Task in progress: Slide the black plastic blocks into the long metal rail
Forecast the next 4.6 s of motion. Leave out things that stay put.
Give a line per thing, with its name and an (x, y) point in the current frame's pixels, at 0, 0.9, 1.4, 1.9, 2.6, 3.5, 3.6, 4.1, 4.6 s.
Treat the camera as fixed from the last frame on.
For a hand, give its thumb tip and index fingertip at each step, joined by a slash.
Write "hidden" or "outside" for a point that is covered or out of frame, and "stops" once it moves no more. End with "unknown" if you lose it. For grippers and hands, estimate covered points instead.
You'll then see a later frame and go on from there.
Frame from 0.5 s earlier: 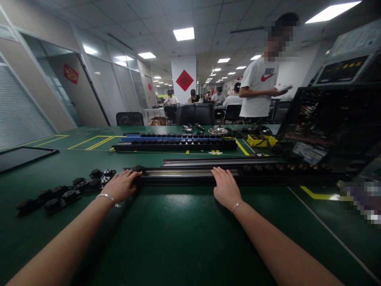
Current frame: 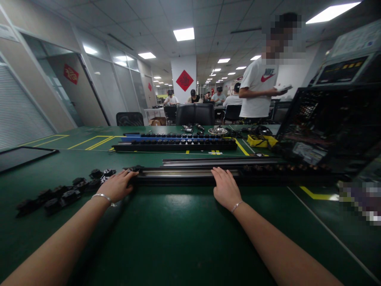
black plastic block: (132, 169) (126, 170) (121, 171) (114, 172) (99, 173) hidden hidden hidden hidden
left hand: (130, 186)/(137, 173) (125, 186)/(131, 173) (122, 184)/(126, 173) (119, 185)/(121, 172) (105, 181)/(106, 174) (203, 180)/(199, 167) stops
right hand: (219, 185)/(211, 171) (219, 185)/(212, 171) (219, 185)/(212, 171) (219, 185)/(211, 171) (219, 185)/(212, 171) (223, 181)/(217, 168) (230, 176)/(227, 163) (235, 171)/(242, 163) (237, 173)/(240, 162)

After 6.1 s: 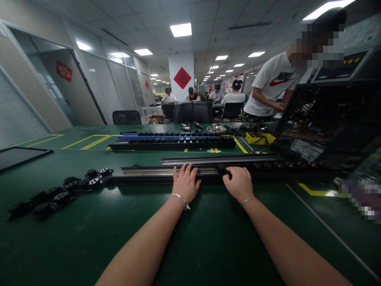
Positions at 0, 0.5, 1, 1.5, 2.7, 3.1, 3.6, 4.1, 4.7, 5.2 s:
black plastic block: (221, 168) (216, 169) (210, 168) (206, 169) (201, 168) (200, 169) (198, 169) (192, 169) (185, 169) (178, 168)
left hand: (200, 180)/(198, 169) (199, 185)/(199, 172) (198, 186)/(199, 172) (196, 187)/(201, 173) (205, 189)/(210, 167) (206, 187)/(208, 168) (204, 186)/(204, 169) (200, 183)/(199, 169) (192, 182)/(191, 169) (184, 182)/(185, 169)
right hand: (228, 174)/(225, 171) (228, 178)/(219, 171) (223, 182)/(214, 170) (220, 184)/(211, 170) (216, 184)/(208, 171) (216, 183)/(210, 170) (222, 183)/(217, 168) (225, 181)/(220, 166) unknown

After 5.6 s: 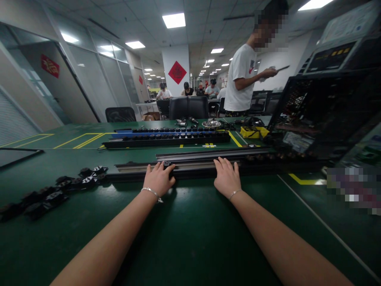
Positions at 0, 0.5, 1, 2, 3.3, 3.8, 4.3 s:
black plastic block: (167, 164) (164, 164) (163, 164) hidden (139, 166) (131, 166) (124, 167)

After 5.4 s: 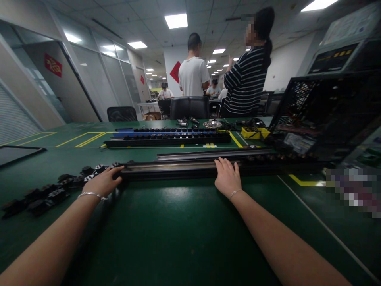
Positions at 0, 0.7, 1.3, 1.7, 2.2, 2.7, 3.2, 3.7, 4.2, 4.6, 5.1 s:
black plastic block: (117, 166) (110, 167) (96, 170) hidden hidden hidden hidden hidden hidden hidden hidden
left hand: (122, 176)/(122, 167) (114, 176)/(117, 166) (103, 179)/(100, 168) (105, 174)/(101, 164) (148, 163)/(145, 151) (196, 171)/(192, 160) (195, 172)/(192, 162) unknown
right hand: (220, 174)/(216, 161) (220, 174)/(216, 161) (220, 173)/(215, 161) (220, 173)/(215, 161) (220, 174)/(216, 161) (220, 174)/(215, 161) (238, 162)/(244, 152) (236, 163)/(242, 154) (234, 163)/(238, 155) stops

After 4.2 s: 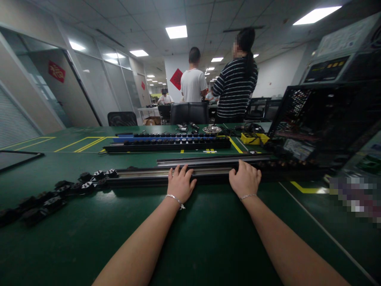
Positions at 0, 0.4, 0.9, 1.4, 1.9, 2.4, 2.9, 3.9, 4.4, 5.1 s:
black plastic block: (235, 166) (235, 166) (234, 166) (233, 166) (229, 166) (226, 167) (226, 167) (215, 168) (212, 168) (211, 168)
right hand: (235, 170)/(239, 161) (235, 170)/(238, 161) (235, 170)/(237, 161) (232, 170)/(236, 161) (230, 172)/(230, 163) (229, 173)/(227, 164) (229, 172)/(227, 164) (222, 175)/(218, 168) (219, 176)/(215, 168) (219, 177)/(213, 168)

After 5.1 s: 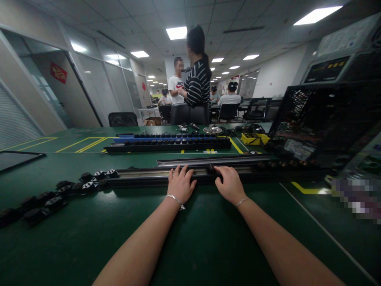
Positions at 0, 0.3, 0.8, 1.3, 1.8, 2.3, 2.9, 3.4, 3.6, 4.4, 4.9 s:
black plastic block: (211, 168) (209, 169) (207, 169) (203, 169) (201, 170) (199, 169) (197, 169) (196, 169) (194, 169) (190, 169) (183, 168)
left hand: (195, 180)/(194, 171) (194, 182)/(195, 170) (197, 189)/(203, 176) (197, 190)/(204, 177) (197, 190)/(205, 177) (198, 190)/(206, 175) (200, 186)/(203, 171) (197, 186)/(201, 171) (196, 186)/(200, 171) (192, 184)/(196, 170) (186, 184)/(190, 171)
right hand: (219, 177)/(214, 168) (217, 178)/(212, 168) (217, 178)/(212, 168) (213, 181)/(208, 168) (212, 182)/(207, 169) (210, 184)/(204, 169) (208, 185)/(201, 169) (210, 180)/(210, 175) (210, 180)/(211, 176) (212, 179)/(212, 175) (213, 179)/(215, 175)

